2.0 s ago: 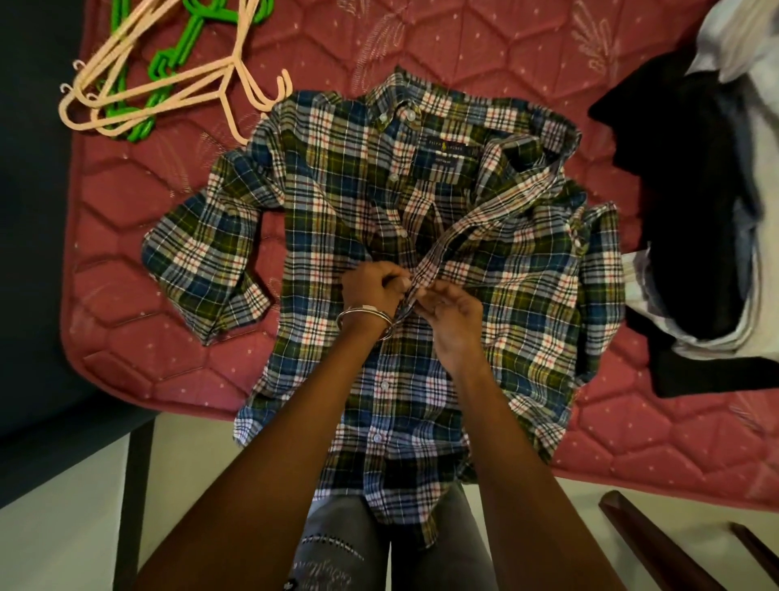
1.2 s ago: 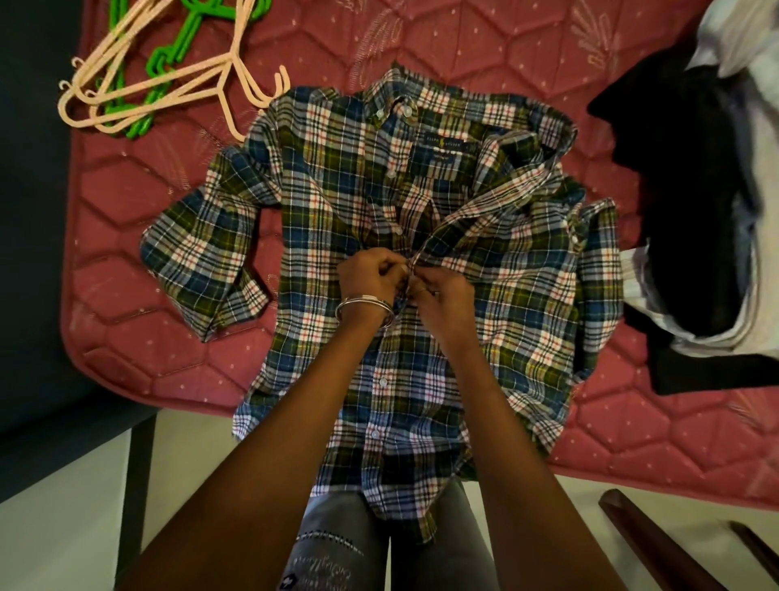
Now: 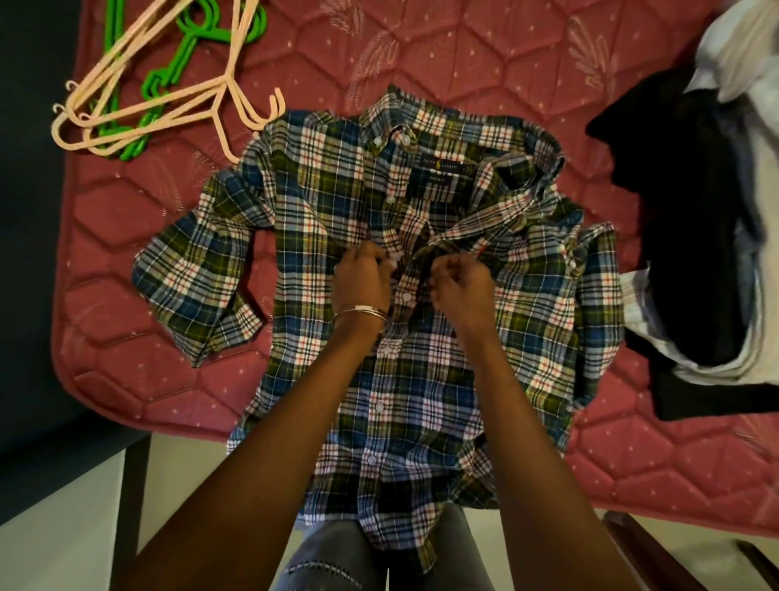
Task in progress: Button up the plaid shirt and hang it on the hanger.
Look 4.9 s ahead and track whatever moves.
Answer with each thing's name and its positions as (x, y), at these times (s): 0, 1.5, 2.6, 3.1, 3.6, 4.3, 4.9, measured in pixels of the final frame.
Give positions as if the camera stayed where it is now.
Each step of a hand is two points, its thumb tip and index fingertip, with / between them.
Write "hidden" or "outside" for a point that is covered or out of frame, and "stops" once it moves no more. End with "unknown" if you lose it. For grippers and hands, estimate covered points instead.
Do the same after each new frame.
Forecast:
plaid shirt: (410, 327) (408, 324) (421, 307) stops
peach plastic hanger: (168, 67) (168, 67) (168, 67) (168, 11) outside outside (308, 54)
left hand: (387, 256)/(379, 251) (408, 222)/(406, 225) (157, 126)/(169, 139) (66, 95)/(47, 88) (151, 104)/(143, 72) (133, 91)/(68, 43) outside
right hand: (433, 264)/(431, 270) (415, 237)/(415, 241) (292, 98)/(297, 98) (201, 95)/(221, 88) (224, 98)/(244, 98) outside outside

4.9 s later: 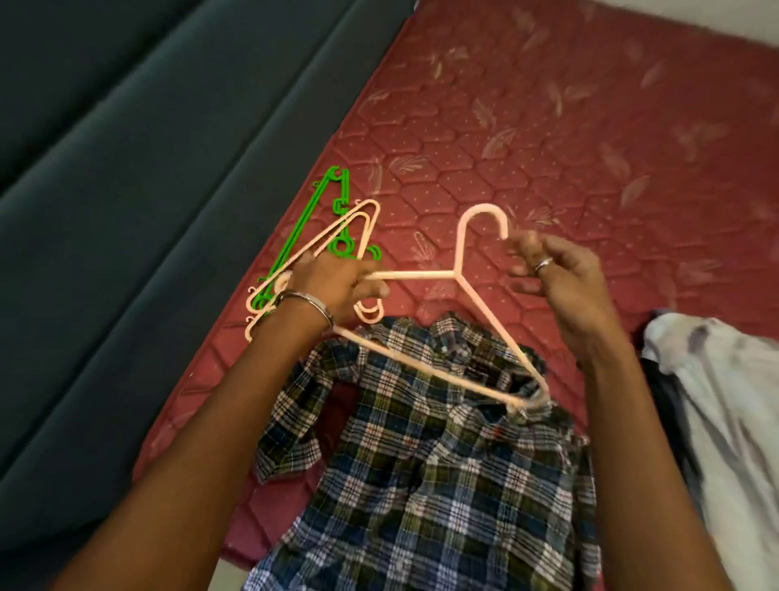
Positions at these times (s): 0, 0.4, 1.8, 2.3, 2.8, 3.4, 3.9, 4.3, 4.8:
plaid shirt: (432, 481) (432, 481) hidden (432, 476) (435, 480) (446, 478) (424, 495) (425, 490) (425, 488)
peach plastic hanger: (432, 319) (499, 432) hidden (502, 339) (512, 366) (493, 341) (483, 354) stops
left hand: (394, 280)/(380, 271) (464, 371)/(459, 359) unknown
right hand: (520, 234)/(504, 241) (568, 334)/(564, 336) unknown

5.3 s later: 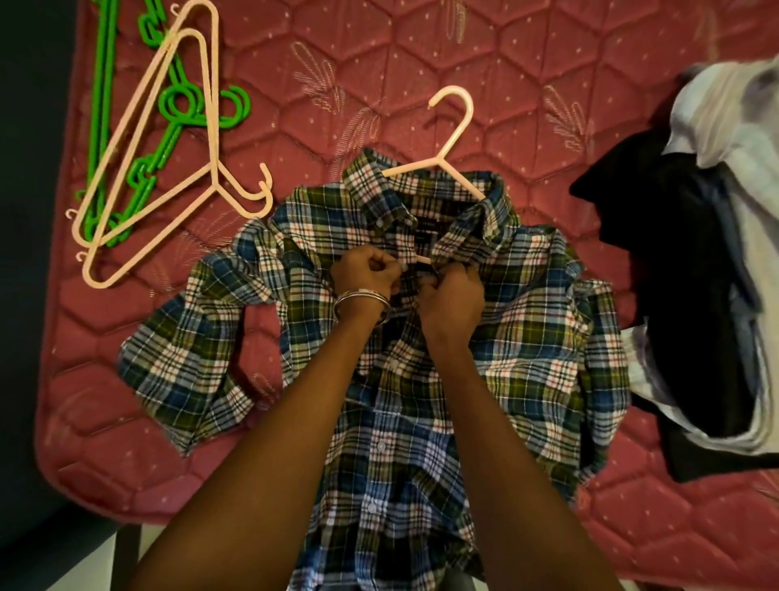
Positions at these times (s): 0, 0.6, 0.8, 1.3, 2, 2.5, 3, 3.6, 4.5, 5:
left hand: (400, 263)/(394, 269) (411, 260)/(405, 270) (413, 261)/(411, 268) (411, 261)/(410, 261) (413, 250)/(411, 245) (423, 249)/(421, 244) (418, 244)/(415, 241) (418, 234)/(412, 235) (408, 240)/(396, 225) (410, 200)/(420, 191)
right hand: (430, 274)/(448, 270) (430, 272)/(434, 266) (427, 274)/(431, 262) (426, 268)/(426, 263) (440, 266)/(435, 265) (436, 266)/(437, 253) (433, 248)/(426, 249) (421, 260)/(426, 251) (421, 248)/(413, 255) (461, 208)/(462, 176)

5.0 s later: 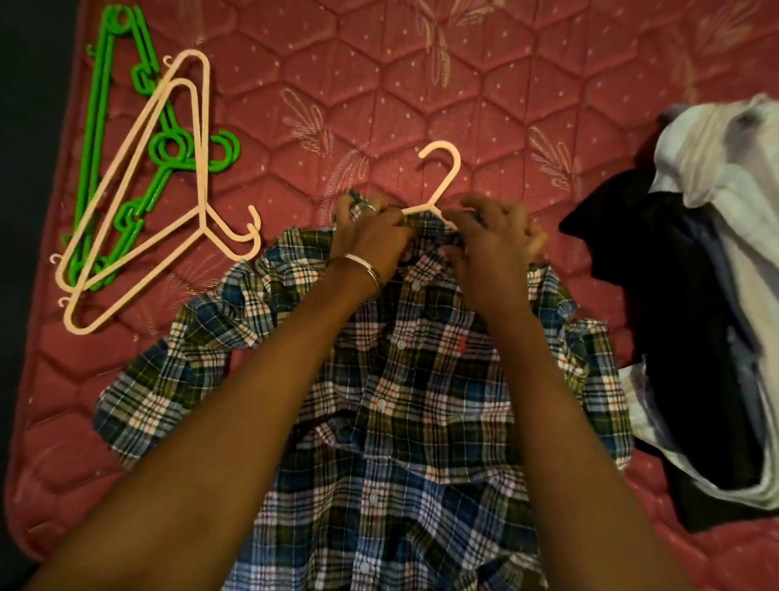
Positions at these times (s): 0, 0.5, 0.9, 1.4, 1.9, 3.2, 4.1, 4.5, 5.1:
left hand: (399, 240)/(409, 230) (420, 224)/(421, 220) (422, 231)/(419, 219) (420, 241)/(423, 227) (416, 240)/(418, 238) (411, 243)/(400, 209) (408, 268)/(410, 252) (412, 237)/(414, 224) (411, 243)/(405, 237)
right hand: (450, 248)/(450, 217) (433, 243)/(422, 231) (427, 242)/(431, 232) (433, 240)/(440, 231) (424, 254)/(416, 230) (435, 257)/(427, 240) (435, 261)/(427, 247) (437, 270)/(426, 258) (425, 250)/(429, 238)

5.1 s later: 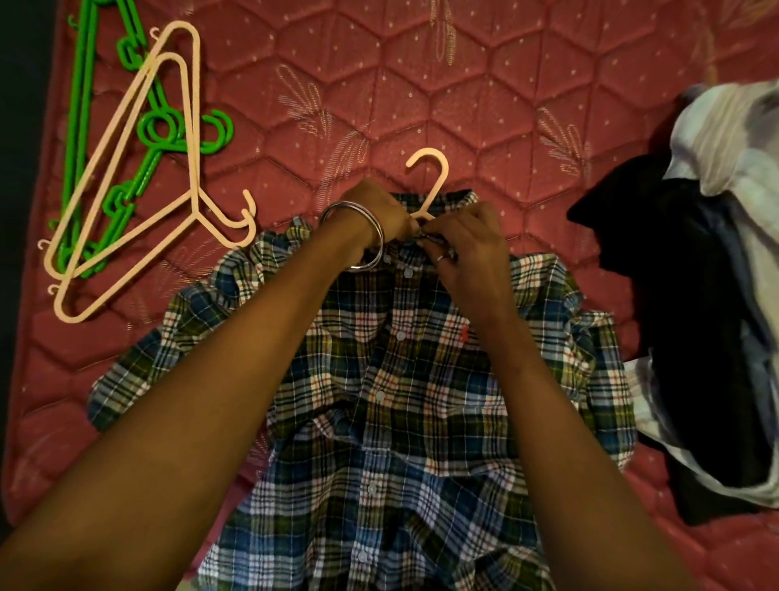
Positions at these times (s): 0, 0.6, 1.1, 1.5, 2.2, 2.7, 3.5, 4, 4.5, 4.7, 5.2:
plaid shirt: (397, 402) (395, 401) (396, 405) (397, 402) (395, 404) (399, 401) (411, 512) hidden hidden hidden hidden
peach plastic hanger: (415, 257) (415, 257) (415, 257) (415, 257) (415, 257) (415, 257) (394, 281) hidden hidden hidden hidden
left hand: (413, 232)/(406, 225) (425, 247)/(416, 232) (411, 246)/(409, 236) (410, 232)/(414, 230) (418, 229)/(413, 252) (338, 216)/(334, 199) (320, 254)/(301, 189) unknown
right hand: (427, 239)/(431, 227) (432, 245)/(430, 230) (430, 245)/(429, 235) (422, 238)/(431, 213) (413, 256)/(427, 229) (473, 173)/(479, 162) (404, 15)/outside unknown

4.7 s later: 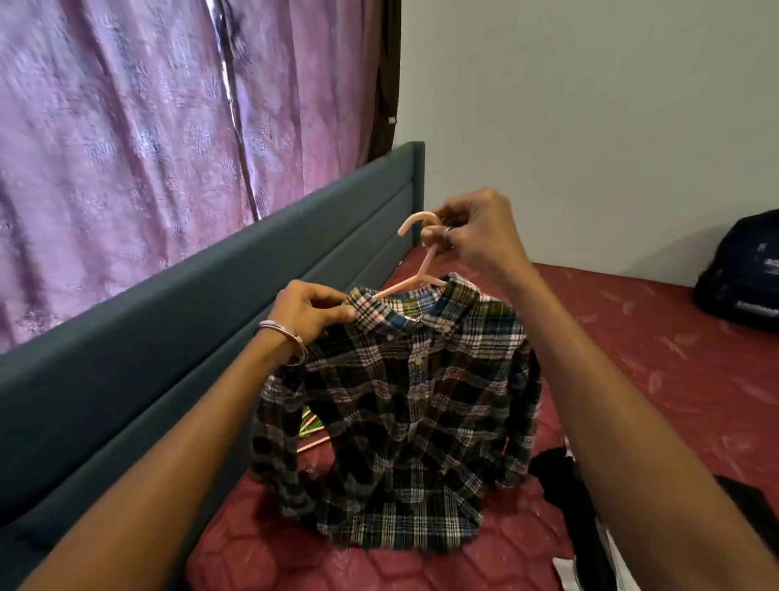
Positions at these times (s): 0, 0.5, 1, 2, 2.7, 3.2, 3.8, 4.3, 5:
plaid shirt: (404, 412) (399, 404) (375, 404) (340, 398) (342, 391) (335, 387) (330, 403) (328, 415) (326, 414)
peach plastic hanger: (416, 311) (418, 296) (386, 287) (337, 270) (329, 277) (315, 262) (302, 271) (299, 288) (293, 290)
left hand: (355, 313)/(353, 302) (343, 279)/(336, 251) (379, 266)/(376, 261) (347, 230)/(342, 226) (337, 227)/(336, 227) (324, 209)/(321, 205) (306, 217)/(304, 215) (319, 257)/(312, 228) (242, 304)/(206, 287)
right hand: (422, 231)/(425, 230) (434, 206)/(433, 204) (433, 227)/(432, 199) (392, 243)/(420, 254) (409, 246)/(416, 230) (410, 257)/(423, 271) (476, 262)/(454, 250) (321, 201)/(324, 212) (335, 198)/(328, 212)

